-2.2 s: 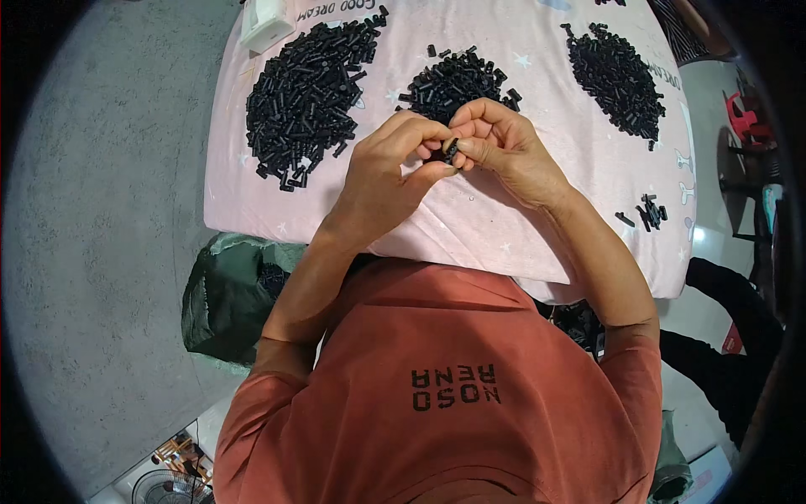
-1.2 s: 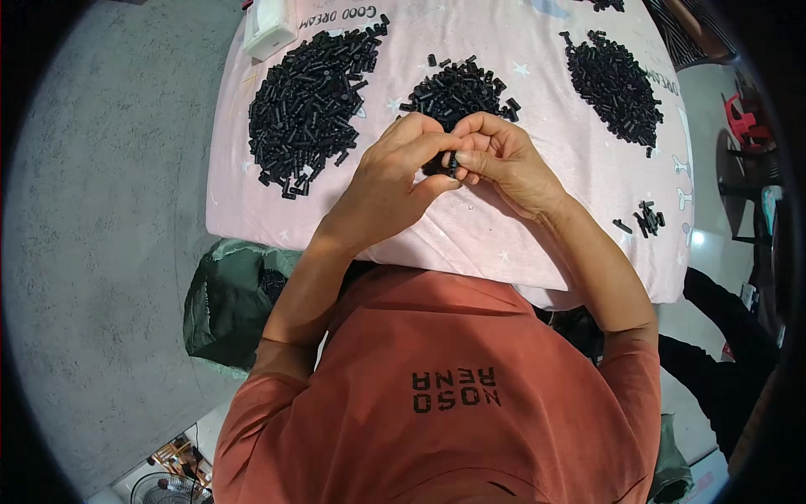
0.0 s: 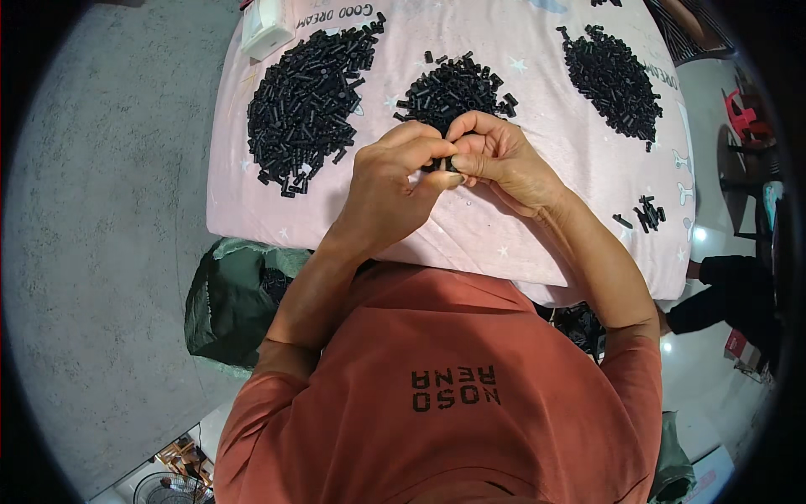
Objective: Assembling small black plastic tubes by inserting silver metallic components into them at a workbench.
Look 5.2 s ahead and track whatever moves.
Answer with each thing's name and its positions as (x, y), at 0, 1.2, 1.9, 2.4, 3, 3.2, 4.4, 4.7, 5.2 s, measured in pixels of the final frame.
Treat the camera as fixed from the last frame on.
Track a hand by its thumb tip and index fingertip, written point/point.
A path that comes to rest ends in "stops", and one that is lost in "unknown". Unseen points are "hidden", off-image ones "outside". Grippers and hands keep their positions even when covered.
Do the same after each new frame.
small black plastic tube: hidden (426, 163) (433, 152) (447, 144) (560, 76) (591, 73) hidden hidden hidden
left hand: (452, 175)/(452, 151) (419, 166)/(420, 161) (427, 158)/(423, 151) (420, 150)/(415, 139) (407, 156)/(407, 150) (406, 158)/(406, 152) (372, 164)/(375, 163) (380, 169)/(380, 166) (380, 157)/(381, 158)
right hand: (453, 157)/(446, 140) (489, 104)/(481, 103) (448, 147)/(444, 145) (457, 137)/(449, 140) (567, 80)/(562, 76) (590, 79)/(585, 76) (596, 75)/(589, 70) (598, 76)/(592, 74) (558, 75)/(553, 69)

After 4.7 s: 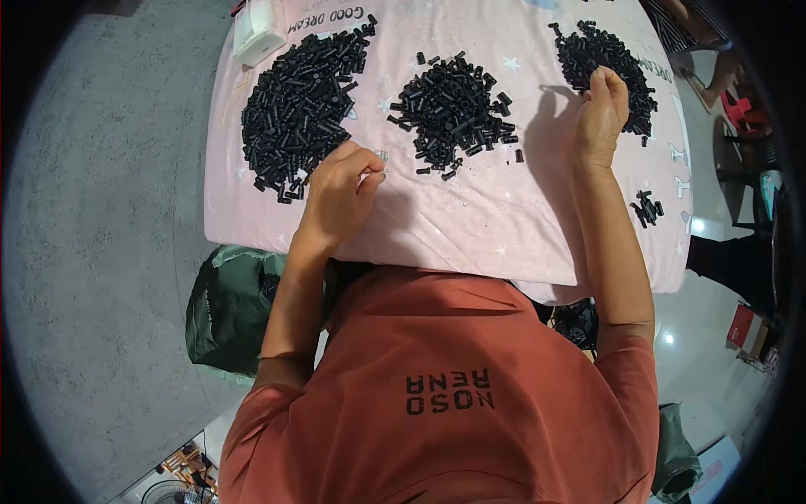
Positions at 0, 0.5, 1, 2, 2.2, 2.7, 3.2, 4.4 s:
small black plastic tube: hidden (544, 69) (497, 87) (457, 123) (452, 129) (447, 139) (447, 141) (446, 146)
left hand: (375, 173)/(376, 169) (375, 161)/(376, 161) (419, 149)/(421, 144) (420, 155)/(420, 144) (425, 154)/(424, 144) (433, 152)/(430, 146) stops
right hand: (592, 72)/(586, 69) (552, 72)/(547, 66) (507, 87)/(499, 86) (466, 116)/(456, 118) (461, 119)/(452, 124) (456, 130)/(447, 132) (459, 131)/(447, 133) (453, 137)/(445, 143)

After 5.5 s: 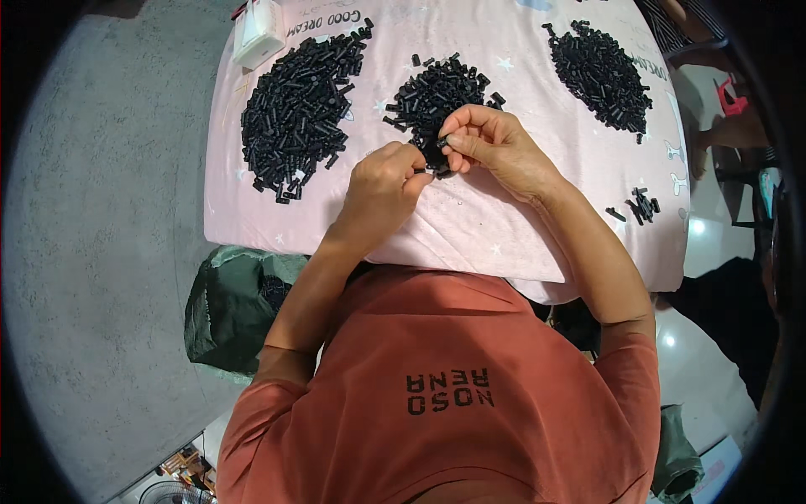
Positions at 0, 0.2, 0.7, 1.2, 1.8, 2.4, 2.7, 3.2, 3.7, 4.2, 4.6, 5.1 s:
small black plastic tube: (443, 141) (443, 143) (443, 140) (442, 143) (442, 148) (443, 151) (443, 152) (443, 158) (441, 167) (336, 128) hidden hidden
thin black plastic insert: (422, 171) (423, 173) (420, 163) (432, 151) (437, 157) (440, 160) (441, 160) (443, 165) (441, 173) hidden hidden hidden
left hand: (425, 175)/(418, 168) (425, 177)/(418, 170) (417, 169)/(416, 163) (424, 160)/(422, 150) (422, 161)/(426, 157) (431, 164)/(431, 158) (438, 167)/(440, 143) (444, 175)/(447, 145) (445, 177)/(446, 156) (344, 138)/(339, 120) (376, 141)/(379, 132) (423, 153)/(419, 145)
right hand: (447, 136)/(442, 136) (447, 137)/(441, 136) (447, 135)/(442, 134) (448, 138)/(443, 137) (450, 141)/(440, 143) (447, 141)/(438, 145) (449, 142)/(440, 138) (448, 150)/(441, 141) (446, 161)/(446, 156) (468, 113)/(459, 111) (485, 99)/(473, 94) (514, 85)/(502, 80)

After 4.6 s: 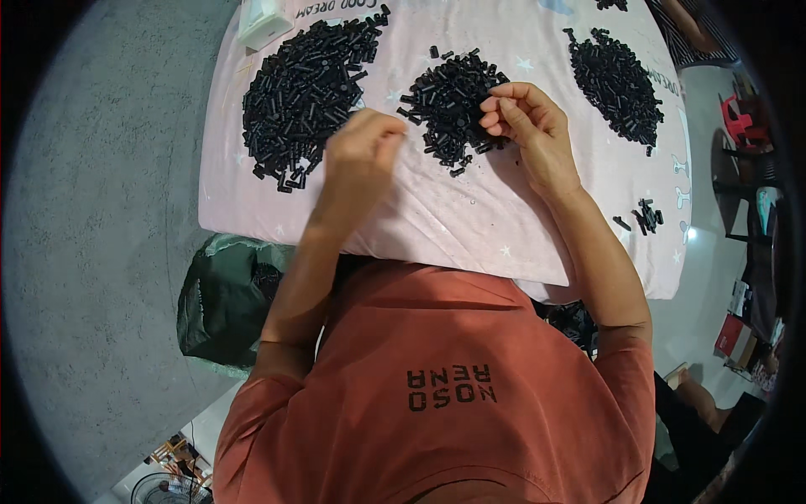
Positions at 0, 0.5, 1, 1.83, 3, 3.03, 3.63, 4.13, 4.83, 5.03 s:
small black plastic tube: hidden (437, 141) (422, 135) (356, 104) hidden hidden hidden hidden hidden hidden
small black plastic tube: hidden hidden (494, 101) (468, 86) (459, 101) (459, 101) (437, 125) (434, 134) (445, 129) (475, 93)
tiny silver metal spring: hidden hidden hidden hidden hidden hidden (392, 150) (425, 140) hidden hidden
left hand: (388, 133)/(391, 124) (435, 148)/(431, 140) (415, 143)/(418, 139) (363, 105)/(365, 95) (371, 164)/(374, 162) (372, 165)/(374, 163) (382, 158)/(381, 157) (414, 144)/(413, 139) (423, 134)/(419, 133) (412, 145)/(413, 143)
right hand: (503, 98)/(491, 92) (533, 87)/(521, 81) (503, 94)/(487, 90) (477, 84)/(467, 80) (465, 102)/(457, 92) (465, 103)/(456, 93) (448, 121)/(438, 118) (445, 128)/(433, 128) (456, 121)/(443, 121) (482, 93)/(468, 88)

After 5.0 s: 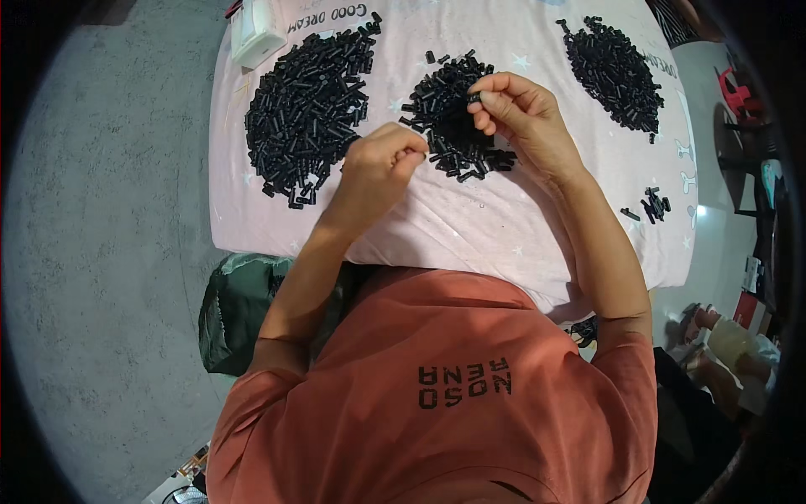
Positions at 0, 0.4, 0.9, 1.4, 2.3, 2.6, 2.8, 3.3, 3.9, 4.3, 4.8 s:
small black plastic tube: (475, 97) (471, 101) (465, 113) (454, 128) (446, 141) (447, 143) (444, 145) (445, 148) (448, 155) stops
thin black plastic insert: hidden hidden (436, 171) (425, 140) (439, 148) (443, 152) (440, 152) (445, 160) (448, 165) (449, 165) hidden
left hand: (418, 153)/(418, 151) (428, 165)/(428, 160) (431, 169)/(434, 164) (423, 147)/(422, 138) (430, 157)/(432, 153) (429, 158)/(434, 155) (430, 158)/(431, 154) (439, 170)/(444, 139) (445, 176)/(447, 141) (453, 176)/(448, 143) (451, 168)/(448, 145)
right hand: (481, 97)/(468, 92) (480, 98)/(468, 95) (474, 107)/(462, 106) (463, 120)/(451, 121) (453, 132)/(443, 136) (452, 135)/(442, 138) (450, 135)/(439, 139) (451, 142)/(442, 135) (450, 148)/(445, 138) stops

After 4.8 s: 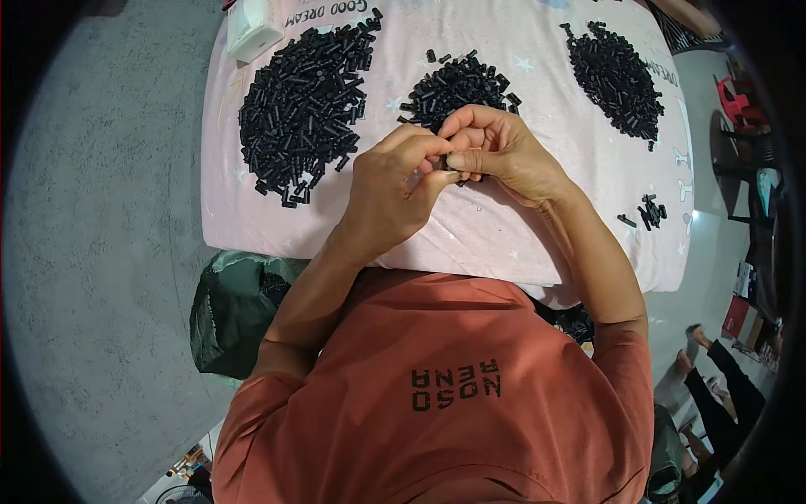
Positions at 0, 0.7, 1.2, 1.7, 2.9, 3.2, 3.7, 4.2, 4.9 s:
small black plastic tube: hidden hidden (431, 146) (441, 142) (475, 100) (474, 100) (470, 104) (470, 103) (466, 108)
left hand: (450, 170)/(448, 147) (412, 148)/(419, 136) (427, 151)/(428, 140) (434, 148)/(434, 135) (420, 149)/(421, 140) (426, 159)/(425, 144) (432, 147)/(429, 142) (423, 138)/(422, 135) (387, 180)/(381, 179)
right hand: (449, 155)/(441, 137) (524, 73)/(516, 71) (485, 94)/(478, 94) (454, 144)/(447, 131) (485, 99)/(478, 88) (483, 99)/(477, 89) (479, 102)/(471, 91) (479, 102)/(471, 94) unknown

